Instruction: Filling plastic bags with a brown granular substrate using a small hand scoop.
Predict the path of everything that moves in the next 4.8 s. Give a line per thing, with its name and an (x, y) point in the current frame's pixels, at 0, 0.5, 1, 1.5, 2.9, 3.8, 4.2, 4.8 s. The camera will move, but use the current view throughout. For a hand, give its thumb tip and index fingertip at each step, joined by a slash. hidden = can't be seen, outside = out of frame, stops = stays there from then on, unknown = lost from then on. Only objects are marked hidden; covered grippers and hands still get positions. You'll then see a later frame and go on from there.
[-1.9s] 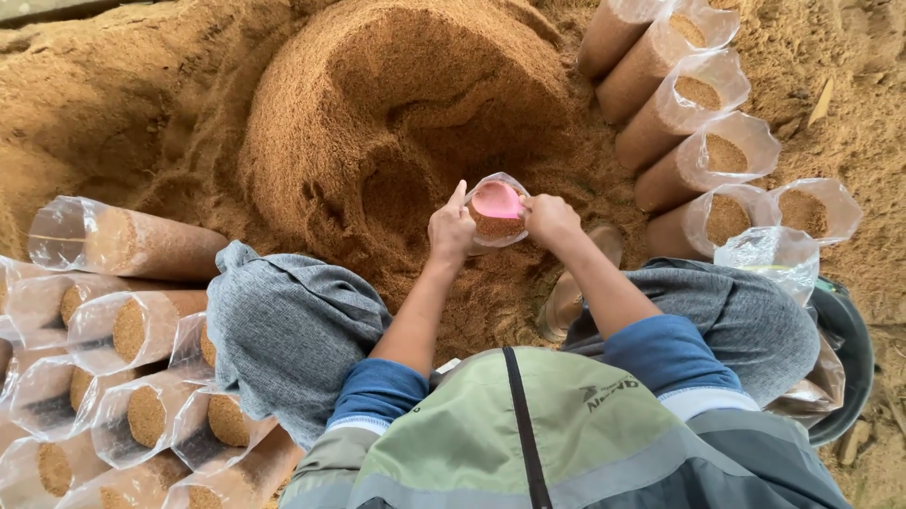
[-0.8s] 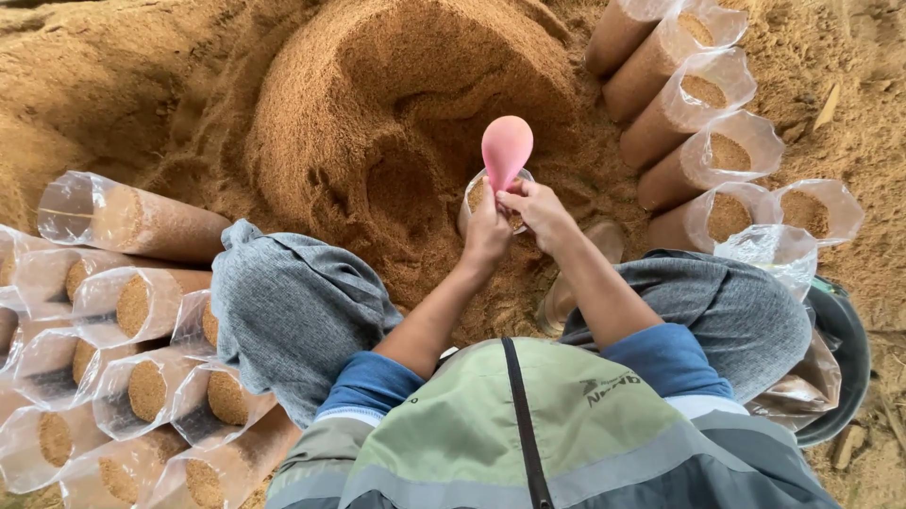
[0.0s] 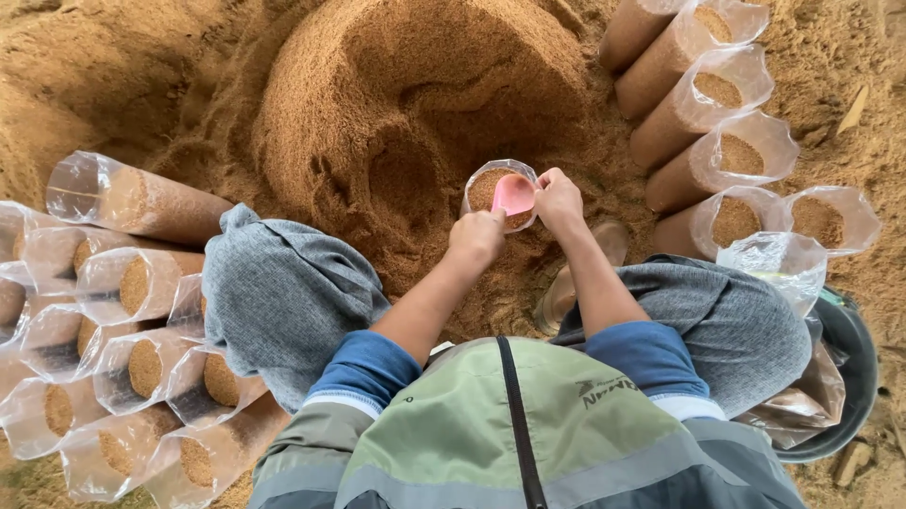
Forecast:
pink plastic scoop: (511, 195) (507, 202) (500, 208) (490, 207) (496, 195) (485, 194) (499, 192) (506, 198)
left hand: (494, 233)/(497, 225) (475, 235)/(498, 223) (460, 232)/(483, 227) (443, 234)/(473, 222) (471, 234)/(494, 221) (470, 233)/(484, 222) (487, 227)/(491, 222) (503, 217)/(495, 228)

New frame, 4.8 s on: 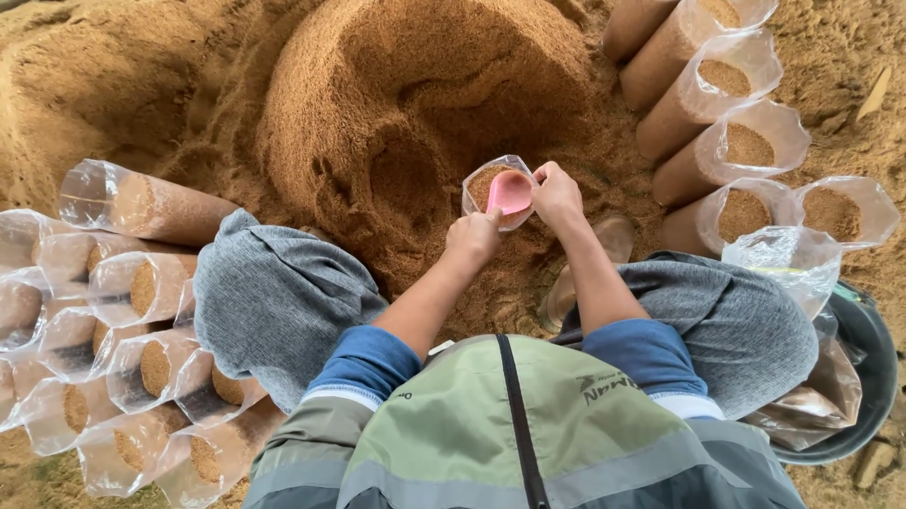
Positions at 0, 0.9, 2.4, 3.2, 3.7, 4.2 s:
left hand: (505, 212)/(499, 223) (464, 233)/(488, 225) (496, 230)/(498, 230) (512, 230)/(503, 236) (479, 198)/(465, 179) (477, 207)/(473, 175)
right hand: (537, 190)/(533, 185) (536, 193)/(533, 185) (548, 195)/(536, 196) (534, 196)/(530, 198) (530, 215)/(530, 203) (513, 226)/(512, 204)

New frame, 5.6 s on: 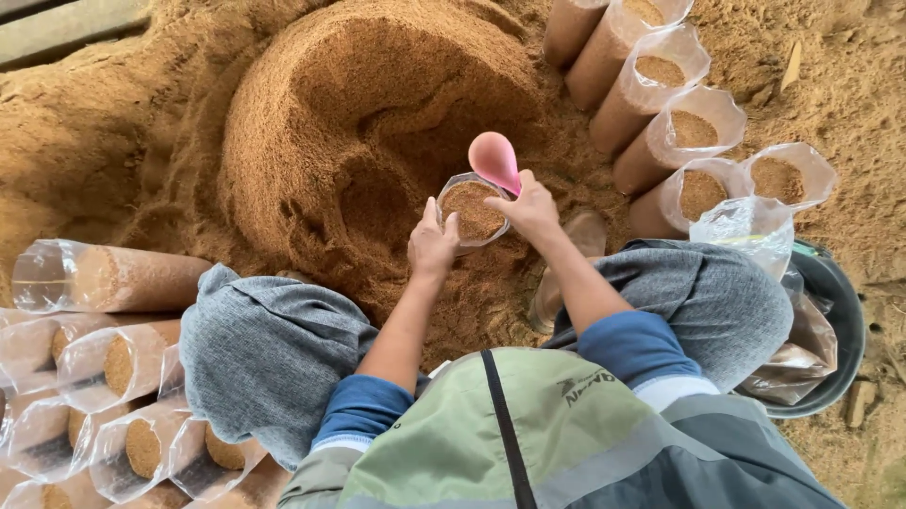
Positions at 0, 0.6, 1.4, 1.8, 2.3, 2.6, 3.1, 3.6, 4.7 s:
pink plastic scoop: (495, 163) (492, 99) (713, 75) (812, 64) (772, 88) (771, 80) (724, 87) (714, 99) (723, 85)
clear plastic bag full of substrate: (471, 212) (493, 179) (806, 51) (764, 84) (754, 111) (762, 104) (765, 102) (781, 96) (775, 81)
left hand: (456, 214)/(433, 199) (446, 169)/(441, 164) (185, 187)/(194, 177) (174, 192)/(186, 192) (200, 199)/(204, 188) (206, 211)/(205, 192) (207, 212)/(205, 195) (214, 212)/(213, 193) (220, 212)/(217, 193)
right hand: (482, 203)/(514, 187) (513, 140)/(517, 144) (847, 32)/(857, 21) (787, 87)/(782, 93) (762, 128)/(766, 124) (778, 121)/(786, 106) (729, 122)/(735, 134) (725, 137)/(741, 128) (733, 123)/(739, 120)

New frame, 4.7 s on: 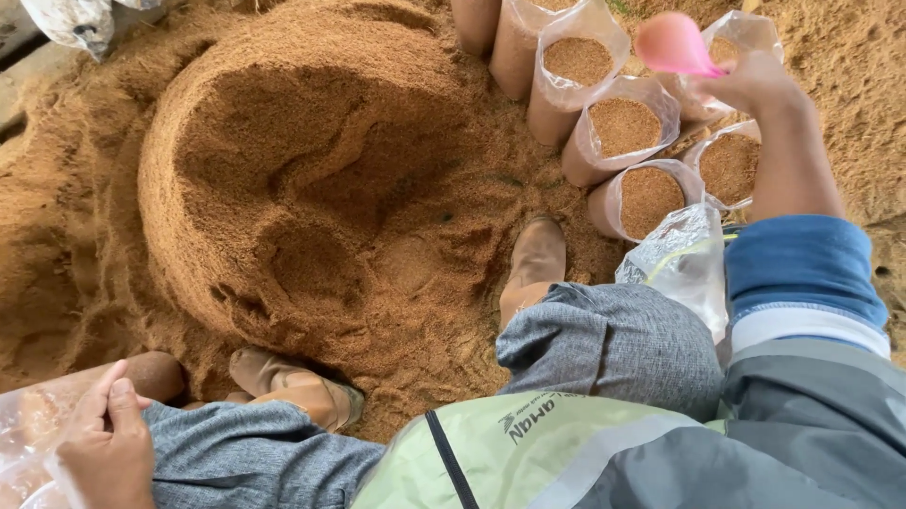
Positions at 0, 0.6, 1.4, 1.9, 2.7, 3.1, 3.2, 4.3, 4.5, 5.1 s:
pink plastic scoop: (677, 48) (677, 32) (675, 71) (802, 39) outside (364, 186) (348, 222) (390, 234) (380, 222) (359, 209)
clear plastic bag full of substrate: (722, 65) (727, 76) (732, 81) (720, 135) (720, 135) (720, 135) (720, 135) hidden hidden hidden
crumpled clear plastic bag: (678, 263) (678, 263) (678, 263) (678, 263) (890, 248) (378, 291) (371, 278) (353, 318) (370, 295) (337, 301)
left hand: (121, 387)/(115, 365) (133, 380)/(125, 361) (144, 382)/(140, 363) (166, 388)/(162, 367) (225, 415)/(225, 375) (400, 312)/(344, 257) (401, 287)/(369, 256) (354, 299)/(353, 291) (366, 296)/(367, 295) (332, 291)/(341, 282)
right hand: (697, 94)/(706, 84) (711, 81)/(724, 80) (699, 106)/(714, 112) (791, 89)/(791, 82) outside (455, 229)/(454, 229) (416, 267)/(417, 258) (399, 275)/(403, 265) (402, 256)/(408, 251) (362, 249)/(377, 252)

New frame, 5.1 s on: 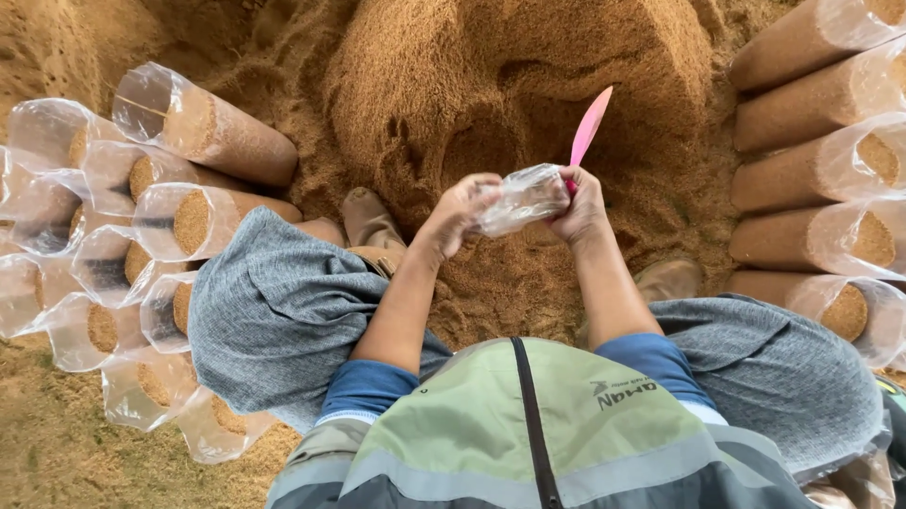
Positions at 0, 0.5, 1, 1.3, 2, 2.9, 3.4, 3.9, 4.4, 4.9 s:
pink plastic scoop: (587, 131) (578, 143) (559, 142) (528, 130) (520, 176) (509, 152) (506, 158) (542, 188) (524, 140) (493, 162)
crumpled clear plastic bag: (521, 199) (512, 196) (513, 205) (488, 191) (473, 168) (452, 181) (446, 185) (470, 173) (462, 170) (447, 188)
left hand: (503, 185)/(502, 180) (496, 189)/(485, 184) (490, 219)/(505, 207) (474, 220)/(469, 181) (465, 197)/(465, 166) (485, 190)/(461, 158) (478, 194)/(451, 159) (488, 194)/(470, 163) (483, 185)/(463, 156) (490, 185)/(458, 156)
right hand: (556, 167)/(566, 180) (553, 176)/(550, 185) (541, 173)/(546, 189) (518, 184)/(532, 164) (522, 170)/(522, 169) (549, 167)/(543, 165) (539, 176)/(537, 174) (545, 196)/(548, 193) (542, 166)/(542, 162) (526, 188)/(522, 181)

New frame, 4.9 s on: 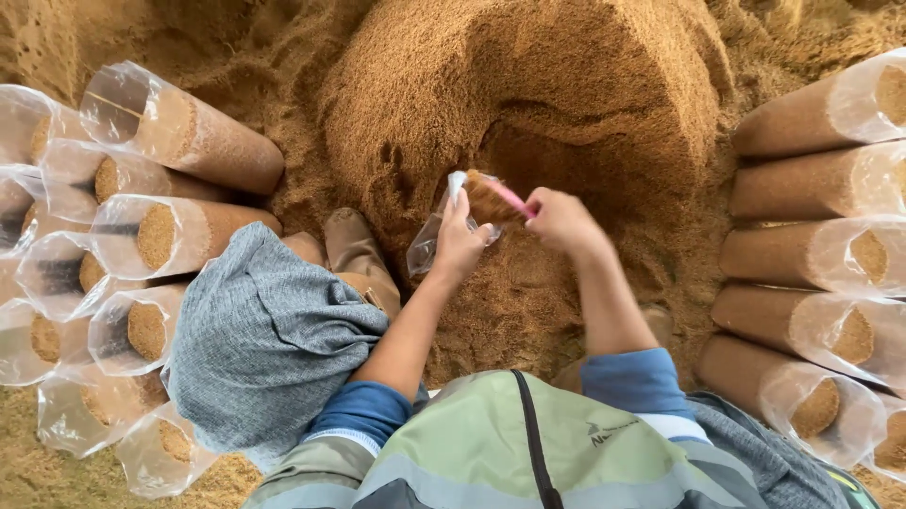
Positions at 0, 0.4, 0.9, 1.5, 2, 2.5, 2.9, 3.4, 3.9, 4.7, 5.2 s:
pink plastic scoop: (498, 195) (510, 135) hidden hidden (462, 35) (581, 153) (563, 166) (539, 184) (528, 194) (563, 241) hidden
crumpled clear plastic bag: (450, 226) (457, 212) (473, 247) (474, 246) (475, 239) (473, 207) (482, 207) (467, 214) (463, 218) (485, 211) (481, 211)
left hand: (496, 229)/(465, 190) (476, 224)/(456, 185) (487, 260)/(502, 235) (480, 259)/(497, 231) (484, 255)/(502, 226) (482, 217)/(479, 192) (493, 223)/(481, 191) (492, 218)/(477, 182) stops
right hand: (530, 228)/(526, 219) (541, 154)/(537, 151) (501, 165)/(502, 169) (543, 116)/(533, 102) (507, 53)/(493, 38) (609, 165)/(603, 161) (549, 216)/(551, 207) (578, 202)/(573, 192) (569, 213)/(559, 202) (578, 256)/(572, 257) (560, 213)/(558, 204)

